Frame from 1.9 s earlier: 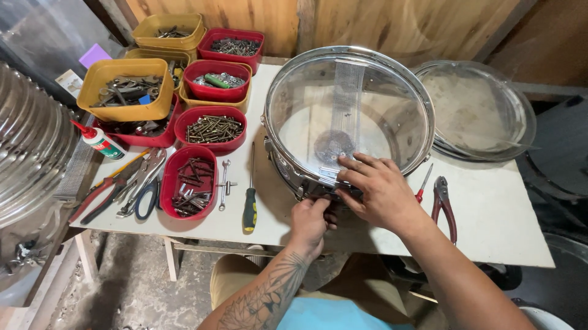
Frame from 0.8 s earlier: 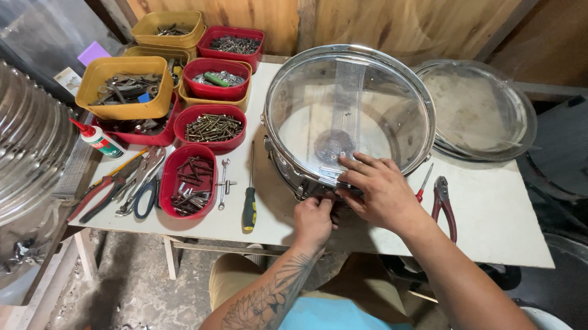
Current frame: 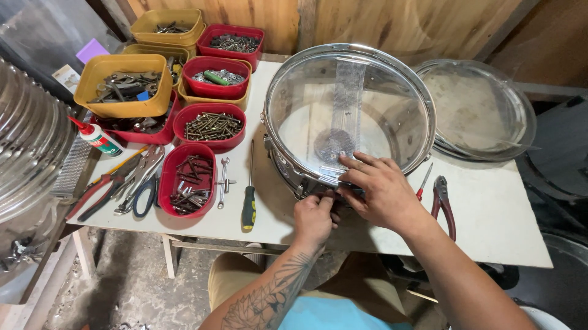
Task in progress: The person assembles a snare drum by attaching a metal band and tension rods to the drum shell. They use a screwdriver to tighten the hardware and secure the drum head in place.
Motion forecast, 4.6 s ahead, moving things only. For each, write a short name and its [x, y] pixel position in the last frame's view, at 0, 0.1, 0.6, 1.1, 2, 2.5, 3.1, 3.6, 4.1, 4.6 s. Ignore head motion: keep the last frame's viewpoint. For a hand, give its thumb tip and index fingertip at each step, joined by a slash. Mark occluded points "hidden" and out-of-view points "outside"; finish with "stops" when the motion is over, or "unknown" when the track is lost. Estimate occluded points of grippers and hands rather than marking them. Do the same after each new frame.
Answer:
left hand: [330, 194]/[336, 203] [330, 194]/[335, 204] [329, 196]/[335, 203] [328, 195]/[332, 204] [329, 193]/[333, 203] [330, 194]/[335, 204] [330, 194]/[335, 203] [331, 196]/[334, 204] [335, 199]/[334, 200] [332, 208]/[322, 200]

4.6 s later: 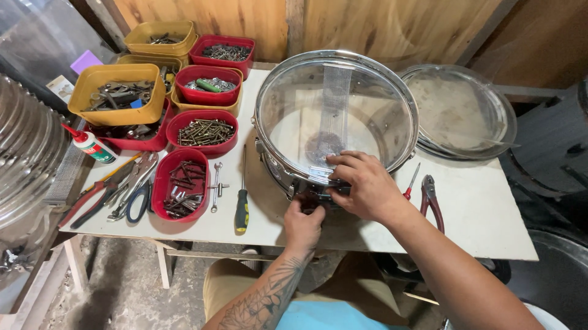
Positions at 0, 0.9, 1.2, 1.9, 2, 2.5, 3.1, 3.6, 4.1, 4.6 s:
left hand: [322, 207]/[313, 201] [321, 199]/[318, 198] [324, 197]/[321, 195] stops
right hand: [331, 192]/[334, 180] [330, 191]/[333, 180] [332, 191]/[333, 180] [329, 191]/[333, 180] [330, 191]/[333, 179] [330, 191]/[334, 180] [331, 192]/[335, 180] [343, 201]/[334, 179] [358, 196]/[333, 177] [331, 198]/[333, 178]

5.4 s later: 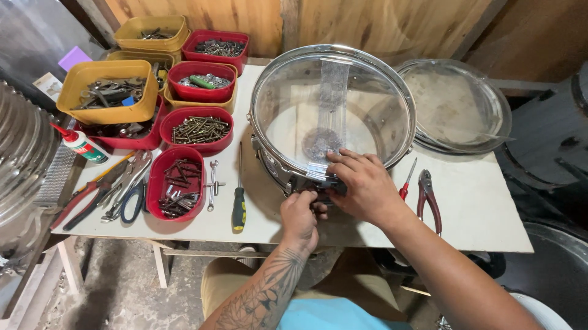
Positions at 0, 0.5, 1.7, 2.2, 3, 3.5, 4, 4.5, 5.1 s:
left hand: [316, 191]/[313, 196] [321, 193]/[318, 194] [322, 197]/[319, 194] [327, 193]/[316, 192] [316, 200]/[314, 192] [319, 197]/[315, 195] [320, 199]/[318, 197] [325, 194]/[320, 190] [327, 191]/[325, 192]

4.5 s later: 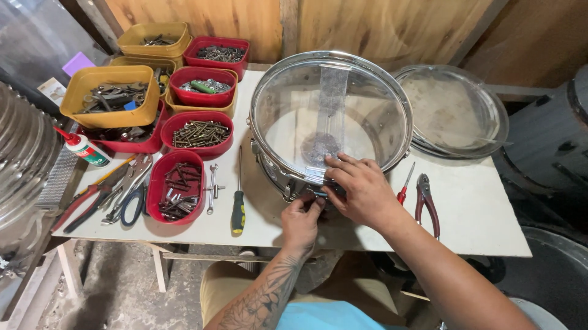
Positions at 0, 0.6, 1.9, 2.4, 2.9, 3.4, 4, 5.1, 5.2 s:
small chrome snare strap clamp: [315, 192] [316, 191] hidden hidden hidden hidden hidden [319, 205] [321, 206]
left hand: [323, 198]/[318, 193] [325, 194]/[323, 196] [326, 191]/[322, 187] [326, 190]/[321, 187] [326, 194]/[324, 196] [325, 194]/[323, 197] [325, 193]/[323, 196] [321, 213]/[322, 218] [321, 214]/[322, 219]
right hand: [325, 189]/[326, 176] [326, 189]/[327, 176] [322, 190]/[327, 179] [322, 188]/[327, 179] [344, 191]/[328, 176] [355, 186]/[328, 176] [351, 193]/[328, 177] [352, 223]/[347, 225] [341, 231]/[331, 227]

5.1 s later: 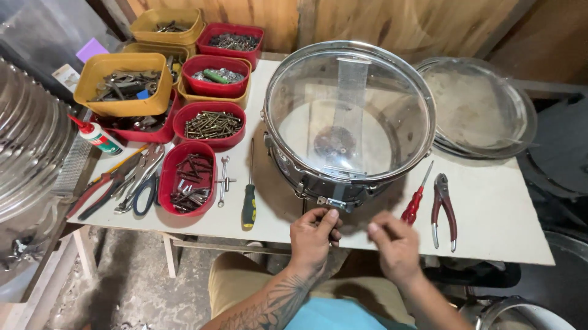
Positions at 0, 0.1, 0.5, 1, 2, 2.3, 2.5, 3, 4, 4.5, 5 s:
left hand: [335, 210]/[336, 216] [335, 211]/[336, 217] [335, 213]/[335, 217] [335, 212]/[335, 216] [333, 211]/[333, 216] [330, 218]/[332, 220] [330, 220]/[333, 222] [330, 224]/[330, 227] [327, 213]/[328, 202] [327, 211]/[329, 201] [259, 203]/[253, 190]
right hand: [367, 223]/[362, 224] [355, 230]/[345, 226] [339, 217]/[334, 226] [345, 216]/[342, 209] [338, 215]/[333, 215] [337, 217]/[328, 218] [335, 215]/[330, 226] [334, 214]/[328, 221] [336, 213]/[328, 223] [337, 212]/[329, 223] [337, 211]/[328, 218]

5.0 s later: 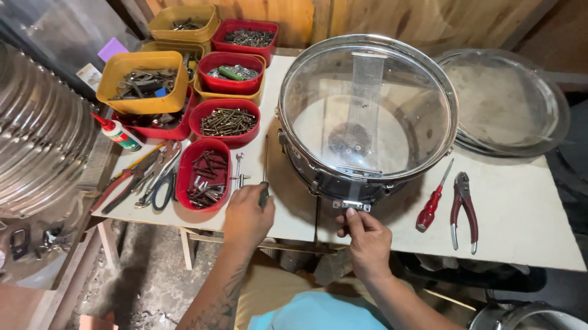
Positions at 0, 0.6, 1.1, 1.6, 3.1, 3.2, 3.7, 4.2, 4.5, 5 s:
left hand: [272, 200]/[267, 187] [296, 207]/[291, 196] [325, 213]/[322, 198] [338, 210]/[333, 186] [342, 205]/[335, 188] [342, 205]/[335, 188] [335, 204]/[326, 188] [347, 220]/[345, 217] stops
right hand: [351, 210]/[341, 217] [349, 209]/[339, 218] [348, 207]/[339, 217] [346, 208]/[341, 223] [345, 211]/[345, 203] [345, 211]/[346, 204] [343, 207]/[347, 195] [343, 209]/[345, 197] [342, 209]/[342, 201] [345, 209]/[341, 202]

